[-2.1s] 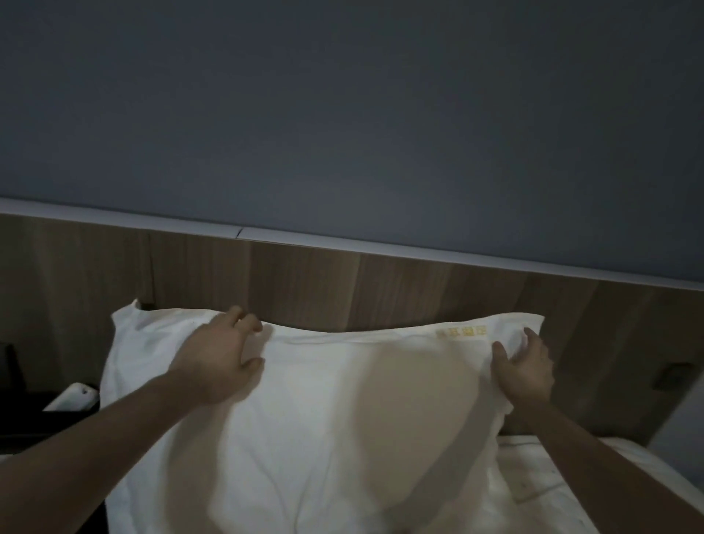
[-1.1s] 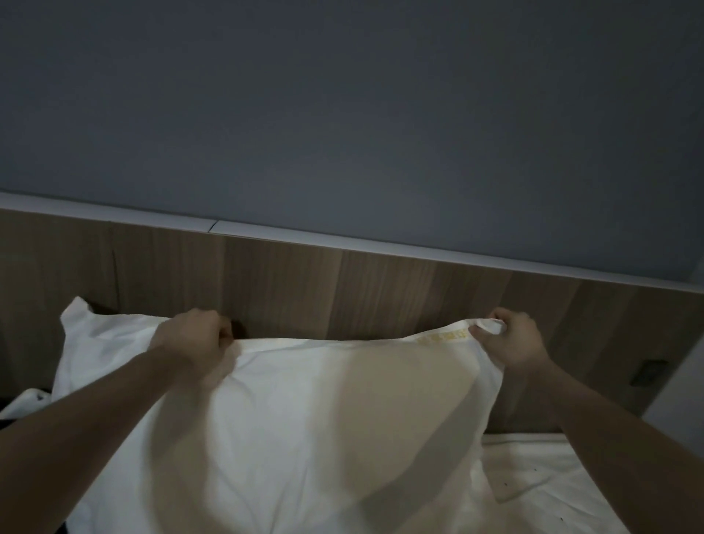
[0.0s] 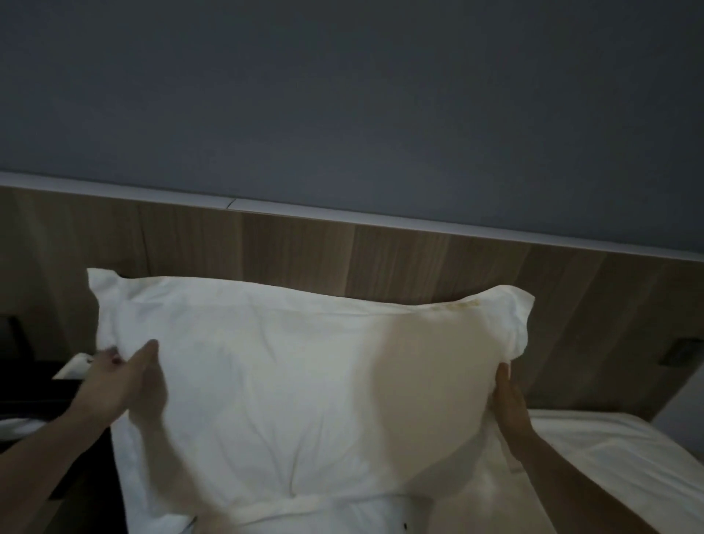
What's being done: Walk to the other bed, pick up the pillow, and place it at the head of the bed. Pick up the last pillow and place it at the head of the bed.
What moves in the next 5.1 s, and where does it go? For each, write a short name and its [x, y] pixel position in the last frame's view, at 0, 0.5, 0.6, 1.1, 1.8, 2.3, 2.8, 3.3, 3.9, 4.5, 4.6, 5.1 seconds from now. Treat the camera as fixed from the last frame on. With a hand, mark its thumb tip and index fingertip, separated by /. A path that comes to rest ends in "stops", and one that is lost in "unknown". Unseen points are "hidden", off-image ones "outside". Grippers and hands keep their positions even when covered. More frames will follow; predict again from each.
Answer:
white pillow with gold lettering: [308, 396] [313, 399] [313, 407] [318, 408] [321, 394] [318, 391] [317, 396] [306, 381] stops
left hand: [157, 341]/[125, 362] [150, 334]/[142, 361] [151, 342]/[137, 366] [211, 322]/[206, 295] [200, 281]/[198, 279] [186, 272]/[189, 272] [204, 318]/[193, 293] outside/[210, 525] outside outside outside unknown
right hand: [504, 358]/[492, 368] [505, 377]/[494, 390] [498, 387]/[490, 399] [435, 317]/[440, 319] [446, 287]/[444, 288] [438, 292]/[434, 291] [422, 311]/[425, 298] outside/[340, 506] outside outside outside unknown

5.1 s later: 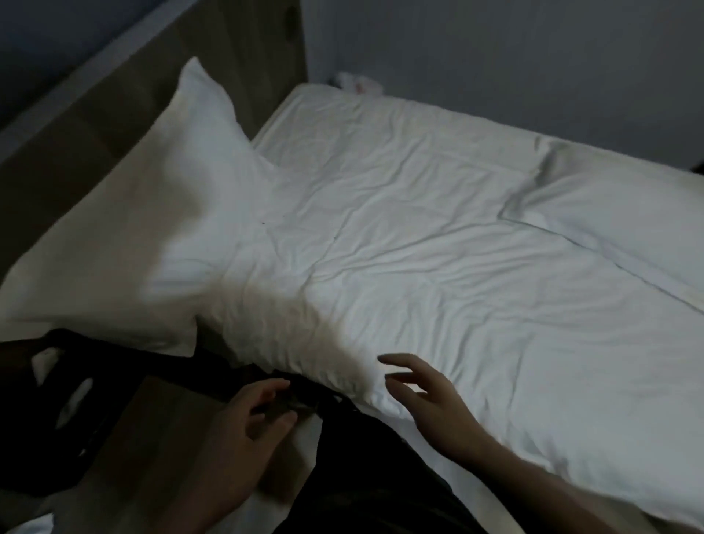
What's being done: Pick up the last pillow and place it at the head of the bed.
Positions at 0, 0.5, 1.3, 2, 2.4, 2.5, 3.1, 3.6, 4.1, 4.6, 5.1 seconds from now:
left hand: [298, 421]/[300, 391] outside/[568, 502] outside outside outside outside outside outside outside outside outside
right hand: [396, 392]/[386, 372] outside outside outside outside outside outside outside outside outside outside

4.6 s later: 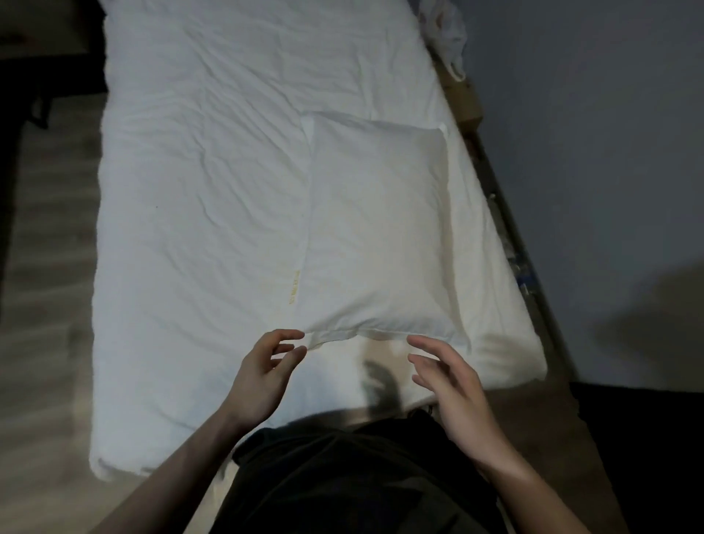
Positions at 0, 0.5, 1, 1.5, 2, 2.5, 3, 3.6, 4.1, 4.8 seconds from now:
white pillow with gold lettering: [377, 231] [377, 231] [377, 231] [395, 219] [476, 306] [479, 309] [487, 284] [542, 224] [521, 208] [492, 173]
left hand: [305, 346]/[310, 337] [397, 327]/[392, 328] [387, 281]/[369, 317] [447, 270]/[433, 278] [590, 349]/[547, 348] [605, 376]/[592, 378] [583, 390]/[550, 404] [680, 226]/[667, 235] [580, 245]/[584, 259] [509, 115]/[503, 131]
right hand: [422, 358]/[413, 339] [501, 311]/[490, 302] [492, 313]/[481, 306] [545, 270]/[534, 267] [554, 255]/[524, 242] [499, 275]/[501, 278] [538, 302]/[537, 281] [629, 168]/[624, 151] [564, 186]/[564, 173] [535, 96]/[536, 88]

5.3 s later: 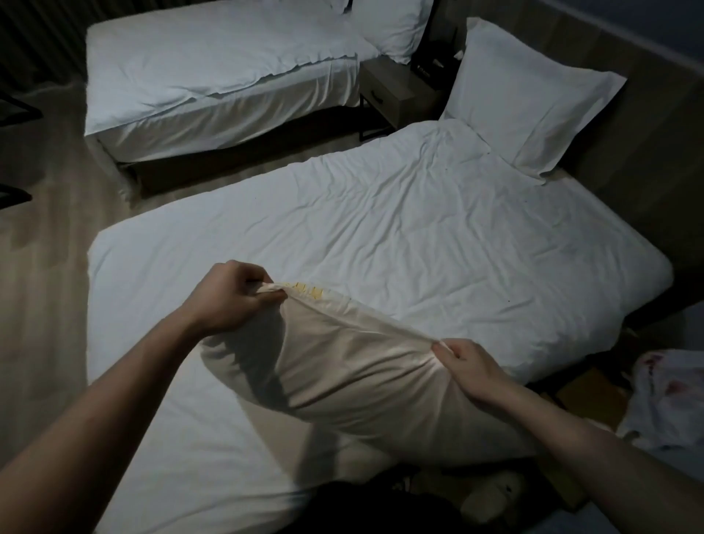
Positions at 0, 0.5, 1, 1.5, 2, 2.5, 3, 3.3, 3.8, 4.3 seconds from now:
white pillow with gold lettering: [374, 385] [475, 302] [544, 260] [582, 215] [657, 207] [694, 181] [700, 165] outside outside outside
left hand: [285, 290]/[272, 298] [368, 238]/[358, 243] [437, 193]/[428, 194] [475, 164]/[467, 160] [563, 100]/[548, 114] [614, 88]/[608, 95] [637, 84]/[634, 92] [661, 80]/[656, 84] [665, 73]/[659, 77] [678, 98]/[688, 85]
right hand: [433, 344]/[450, 364] [523, 252]/[557, 274] [577, 213]/[608, 228] [618, 175]/[658, 186] [702, 151]/outside outside outside outside outside outside

